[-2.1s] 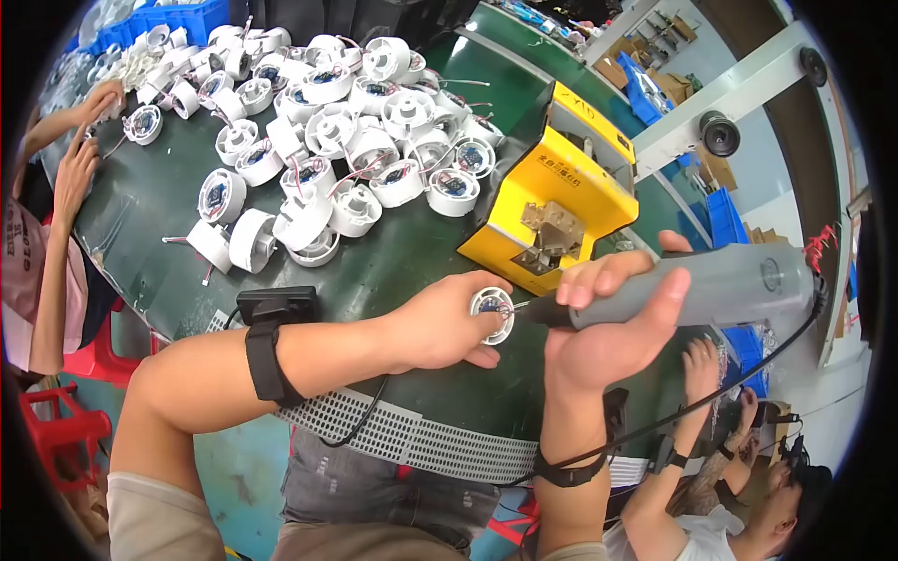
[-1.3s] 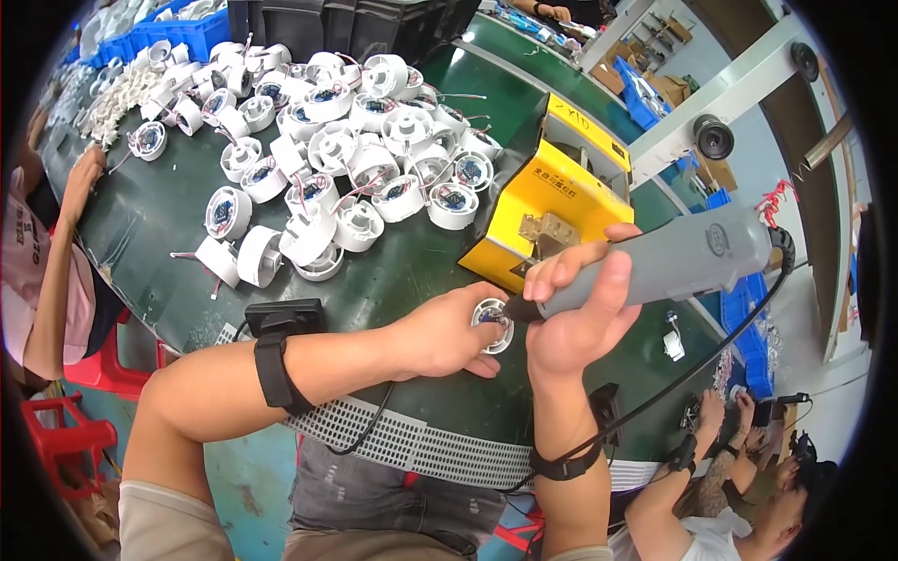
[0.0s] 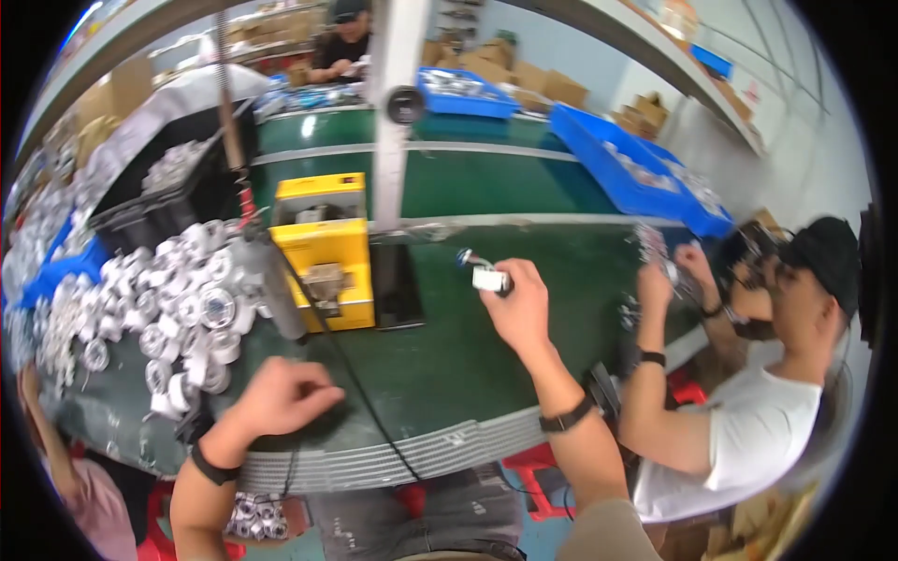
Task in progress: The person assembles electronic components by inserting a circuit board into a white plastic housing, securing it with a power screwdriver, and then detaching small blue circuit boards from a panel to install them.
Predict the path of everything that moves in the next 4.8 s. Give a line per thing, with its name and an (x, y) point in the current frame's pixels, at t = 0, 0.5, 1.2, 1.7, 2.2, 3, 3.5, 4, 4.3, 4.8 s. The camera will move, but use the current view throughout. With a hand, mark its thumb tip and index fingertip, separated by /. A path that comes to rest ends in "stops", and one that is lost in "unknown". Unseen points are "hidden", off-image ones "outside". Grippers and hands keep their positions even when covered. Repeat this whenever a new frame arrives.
grey electric screwdriver: (269, 288) (269, 288) (269, 288) (269, 288) (269, 288) (269, 288) (269, 288) (309, 231) (321, 207) (324, 209)
round white housing with circuit board: (491, 280) (342, 375) (301, 402) (296, 359) (317, 371) (321, 375) (332, 367) (341, 371) stops
left hand: (328, 394)/(324, 396) (346, 398)/(351, 342) (278, 418)/(323, 368) (268, 344)/(321, 320) (309, 367)/(326, 322) (306, 372)/(318, 315) (337, 373)/(337, 333) (343, 367)/(356, 347) stops
right hand: (487, 285)/(498, 271) (345, 410)/(352, 354) (365, 381)/(352, 362) (350, 367)/(336, 349) (342, 367)/(337, 351) (343, 368)/(339, 338) (347, 362)/(346, 343) (305, 250)/(317, 198) (336, 191)/(337, 166) (337, 201)/(339, 183)

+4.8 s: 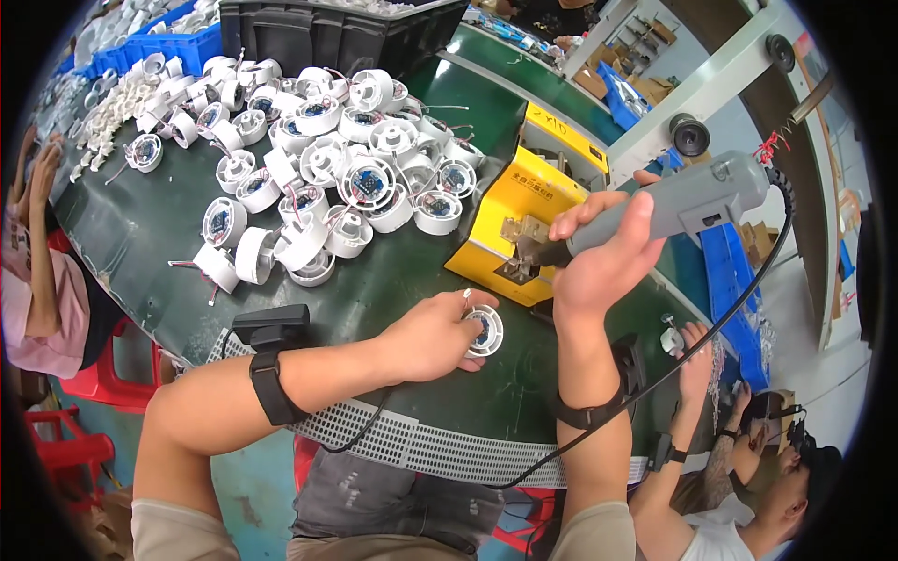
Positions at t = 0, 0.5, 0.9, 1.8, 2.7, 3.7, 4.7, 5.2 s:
grey electric screwdriver: (666, 208) (665, 206) (655, 268) (622, 273) (629, 287) hidden (582, 237) (582, 237)
left hand: (481, 324)/(493, 310) (480, 324)/(492, 312) (477, 317)/(489, 307) (485, 322)/(503, 314) (481, 317)/(497, 311) (481, 315)/(494, 314) (356, 139)/(309, 73) (428, 273)/(438, 275)
right hand: (648, 196)/(636, 171) (644, 196)/(630, 173) (626, 267)/(606, 221) (633, 264)/(601, 233) (630, 281)/(603, 237) unknown

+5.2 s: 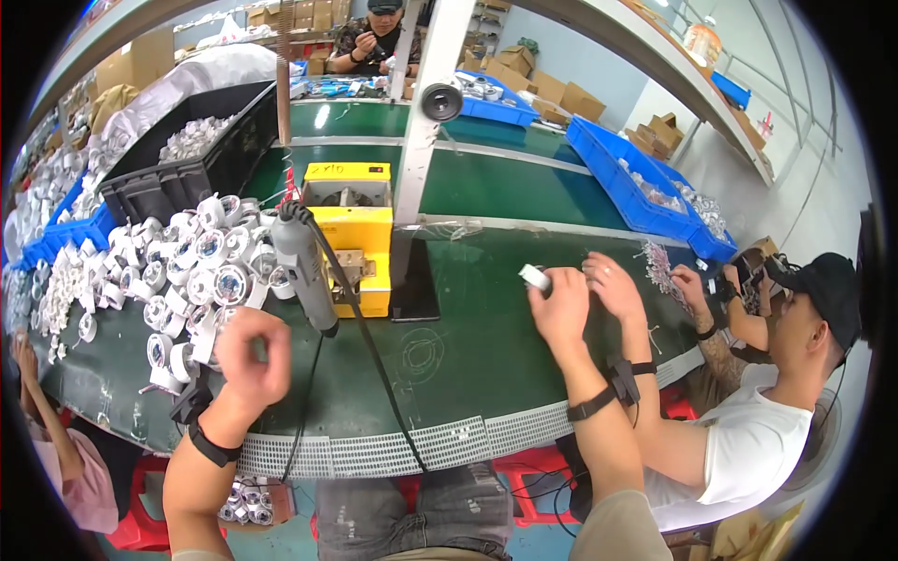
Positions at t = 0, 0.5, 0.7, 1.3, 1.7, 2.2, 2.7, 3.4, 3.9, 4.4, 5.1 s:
grey electric screwdriver: (303, 269) (303, 269) (303, 269) (303, 269) (303, 269) (303, 269) (351, 198) (352, 220) (335, 265) (331, 261) (306, 250)
round white housing with circuit board: (535, 278) (340, 351) (322, 339) (349, 349) (351, 350) (352, 349) (354, 349) (356, 345) (355, 346) (355, 346) (194, 238)
left hand: (275, 326)/(275, 325) (347, 360)/(355, 306) (307, 339)/(334, 295) (338, 355)/(361, 310) (336, 353)/(360, 305) (355, 347)/(361, 322) (350, 344)/(361, 331) (349, 339)/(361, 330) (350, 338)/(360, 330) (349, 338)/(362, 332) (212, 265)/(173, 228)
right hand: (537, 288)/(547, 276) (338, 381)/(353, 359) (350, 392)/(362, 341) (364, 358)/(365, 341) (368, 360)/(372, 340) (359, 322)/(374, 279) (378, 197)/(395, 157) (380, 212)/(378, 195) (363, 263)/(364, 233) (353, 269)/(353, 244) (515, 233)/(540, 226)

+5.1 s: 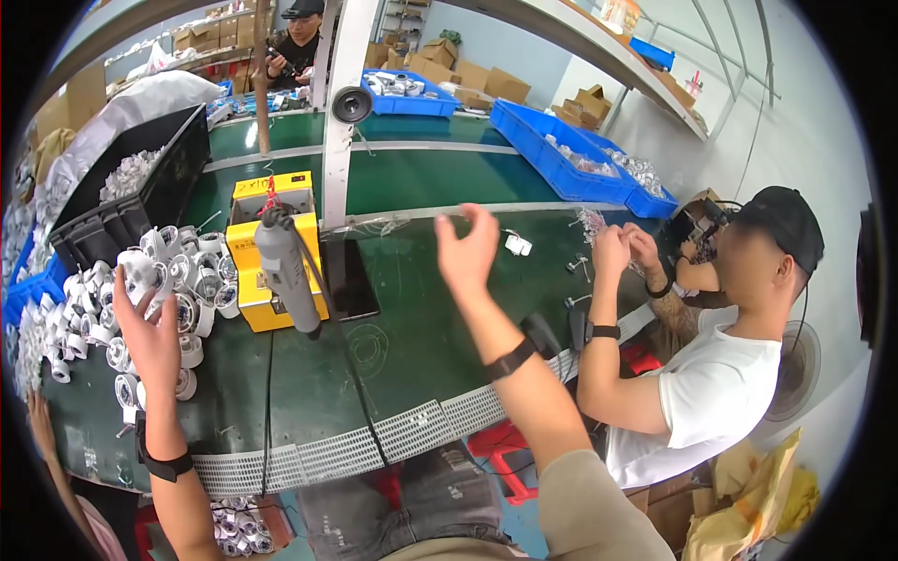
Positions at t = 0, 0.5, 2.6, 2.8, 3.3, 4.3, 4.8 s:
grey electric screwdriver: (286, 272) (286, 272) (286, 272) (286, 272) (286, 272) (286, 272) (362, 177)
round white housing with circuit board: (518, 244) (488, 241) (276, 359) (268, 349) (291, 364) (302, 366) (310, 362)
left hand: (163, 297)/(122, 266) (244, 352)/(241, 362) (267, 369)/(271, 323) (257, 354)/(257, 307) (280, 369)/(291, 317) (306, 361)/(311, 338) (309, 356)/(316, 342)
right hand: (442, 220)/(466, 209) (483, 244)/(491, 229) (334, 336)/(329, 322) (325, 353)/(313, 329) (313, 365)/(303, 348) (270, 298)/(281, 251) (307, 200)/(314, 167)

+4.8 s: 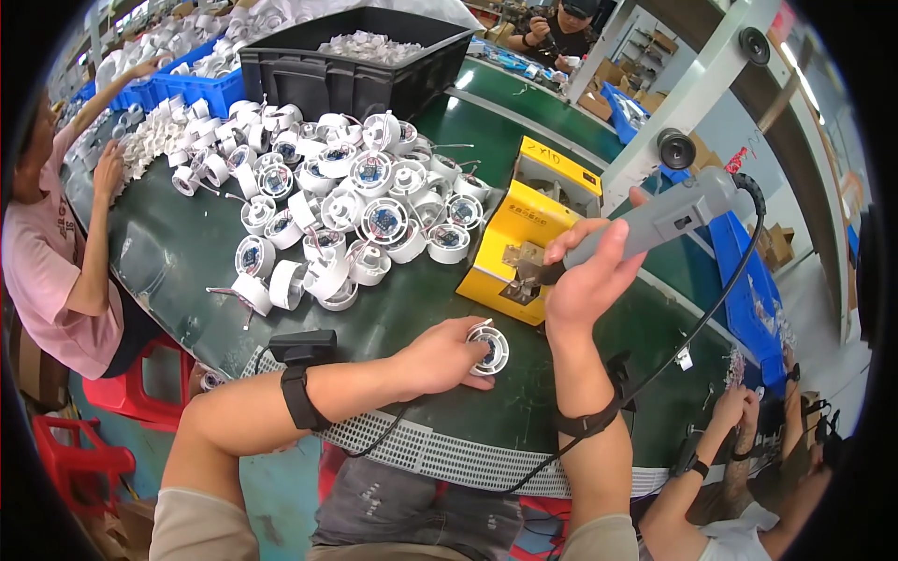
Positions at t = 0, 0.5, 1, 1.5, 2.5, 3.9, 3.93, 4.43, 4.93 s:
grey electric screwdriver: (650, 223) (641, 219) (623, 301) (606, 296) (577, 264) (557, 249) stops
round white housing with circuit board: (683, 358) (683, 358) (683, 358) (683, 358) (683, 358) (435, 330) (433, 328) (462, 333) (467, 344)
left hand: (490, 345)/(495, 331) (490, 344)/(498, 332) (490, 340)/(500, 336) (493, 339)/(501, 336) (370, 227)/(381, 174) (482, 352)/(501, 311) (475, 341)/(499, 311) (486, 325)/(522, 314) (500, 354)/(534, 321)
right hand: (626, 222)/(631, 189) (611, 222)/(612, 192) (602, 309)/(594, 258) (582, 309)/(572, 258) (511, 289)/(546, 244) (475, 391)/(522, 352) (483, 388)/(532, 341) (528, 369)/(521, 359) (502, 369)/(514, 358)

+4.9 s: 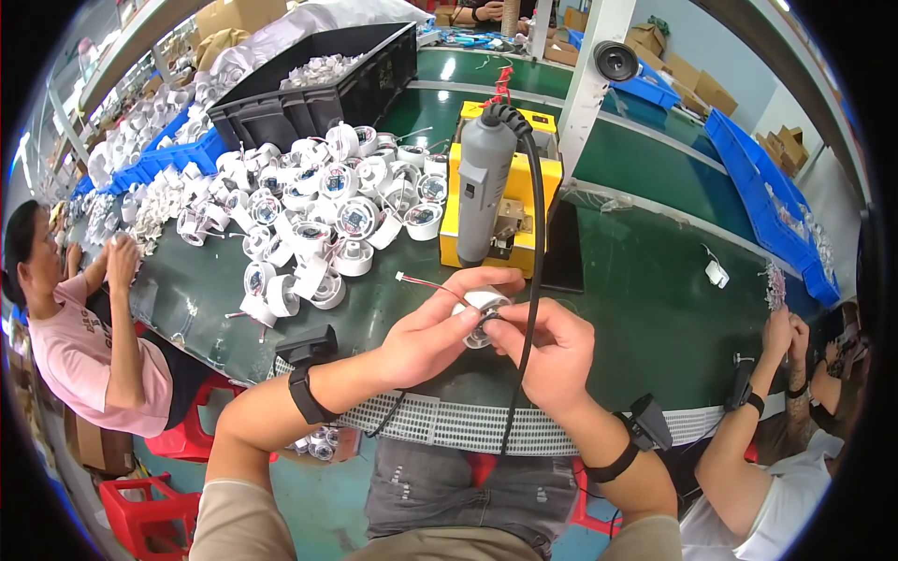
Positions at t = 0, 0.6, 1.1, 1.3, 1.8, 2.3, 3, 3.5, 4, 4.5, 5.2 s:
grey electric screwdriver: (483, 187) (483, 187) (569, 135) (561, 138) (570, 202) (546, 228) (489, 183) stops
round white housing with circuit board: (483, 317) (506, 308) (521, 316) (524, 317) (516, 307) (511, 309) (415, 248) hidden hidden hidden hidden
round white housing with circuit board: (717, 273) (717, 273) (717, 273) (717, 273) (717, 273) (717, 273) (717, 273) (704, 268) (556, 280) (472, 313) (476, 302)
left hand: (477, 311)/(511, 272) (496, 302)/(504, 281) (492, 311)/(504, 298) (492, 312)/(502, 300) (489, 303)/(497, 295) (488, 304)/(494, 295) (414, 256)/(418, 232) (364, 230)/(360, 207) (476, 364)/(484, 275) (460, 336)/(462, 268) (454, 311)/(485, 267)
right hand: (492, 328)/(503, 315) (516, 270)/(539, 231) (560, 142)/(570, 114) (553, 141)/(561, 118) (561, 202)/(562, 171) (532, 238)/(537, 202) (593, 234)/(595, 203) (692, 269)/(705, 269) (542, 286)/(578, 272) (467, 346)/(494, 297) (517, 323)/(523, 300)

